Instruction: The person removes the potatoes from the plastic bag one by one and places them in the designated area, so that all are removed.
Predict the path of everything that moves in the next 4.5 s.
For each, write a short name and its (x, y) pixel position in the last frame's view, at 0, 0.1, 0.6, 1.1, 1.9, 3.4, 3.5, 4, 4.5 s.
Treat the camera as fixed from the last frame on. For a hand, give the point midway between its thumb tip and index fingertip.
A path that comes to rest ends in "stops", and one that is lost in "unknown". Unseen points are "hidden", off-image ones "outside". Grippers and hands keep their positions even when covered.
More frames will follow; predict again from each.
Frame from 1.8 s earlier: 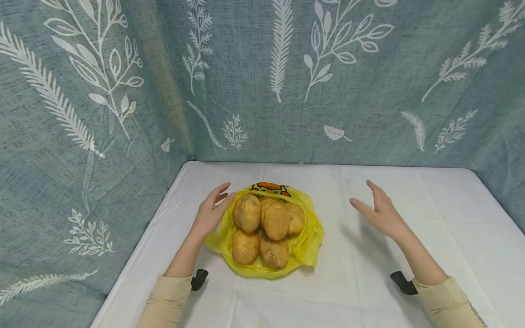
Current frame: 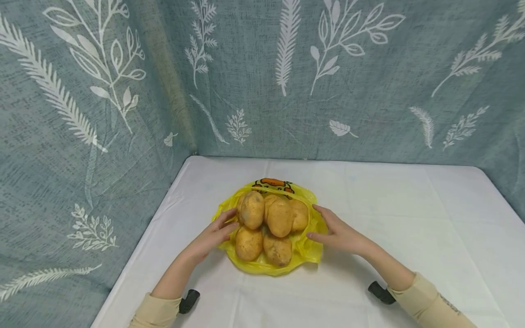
smooth yellow potato: (280, 218) (280, 218) (280, 218) (281, 217) (283, 215) (328, 197) (330, 197) (330, 200) (329, 203)
right hand: (299, 217) (298, 217) (284, 213) unknown

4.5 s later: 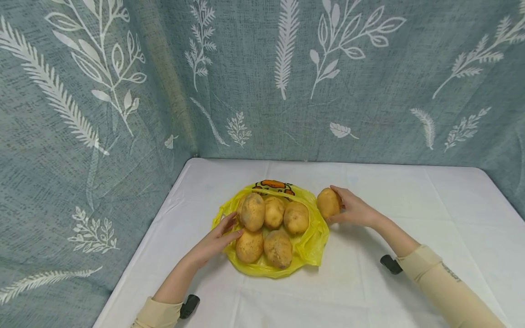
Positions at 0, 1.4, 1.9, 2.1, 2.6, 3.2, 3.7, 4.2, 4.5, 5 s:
right hand: (317, 201) (316, 194) (308, 192) (302, 193) (284, 196) (262, 203) (250, 206) (242, 209) unknown

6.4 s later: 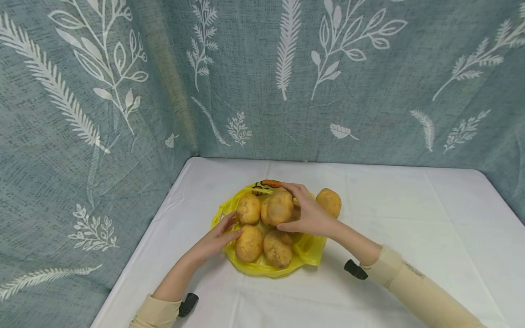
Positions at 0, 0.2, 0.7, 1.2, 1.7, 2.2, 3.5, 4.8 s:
yellow potato with gray patches: (280, 207) (285, 206) (303, 203) (325, 201) (345, 199) (355, 201) (355, 207) (354, 207)
right hand: (268, 203) (274, 202) (291, 200) (313, 198) (333, 196) (344, 199) (345, 205) (341, 205)

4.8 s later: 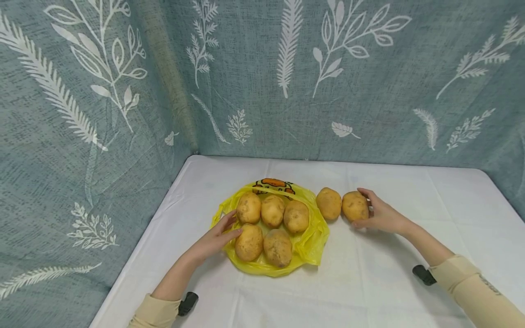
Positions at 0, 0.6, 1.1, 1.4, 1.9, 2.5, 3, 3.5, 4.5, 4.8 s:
right hand: (342, 204) (345, 201) (339, 191) (326, 192) (306, 197) (287, 204) (281, 208) stops

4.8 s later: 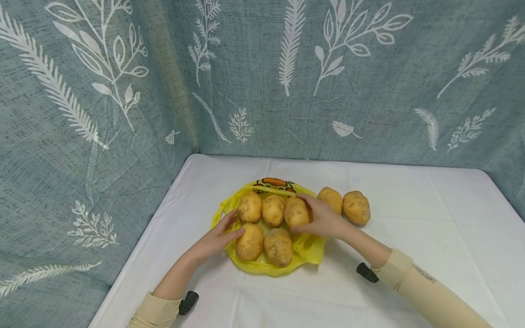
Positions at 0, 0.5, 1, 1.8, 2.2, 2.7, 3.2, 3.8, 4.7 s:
oval golden potato: (296, 213) (300, 212) (313, 208) (339, 207) (351, 206) (366, 203) (378, 203) (387, 205) (385, 210)
right hand: (283, 209) (287, 207) (300, 204) (325, 203) (337, 201) (351, 197) (363, 198) (372, 200) (367, 206)

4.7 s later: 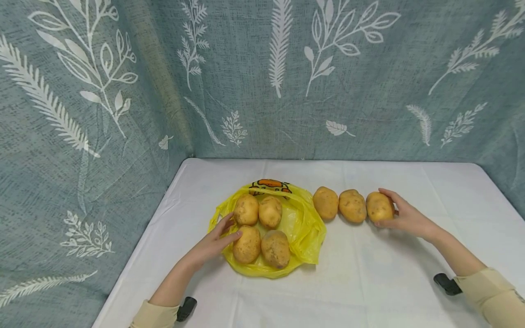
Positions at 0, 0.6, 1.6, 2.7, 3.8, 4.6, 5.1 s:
right hand: (362, 204) (363, 203) (358, 193) (315, 202) (277, 227) (267, 241) (266, 245)

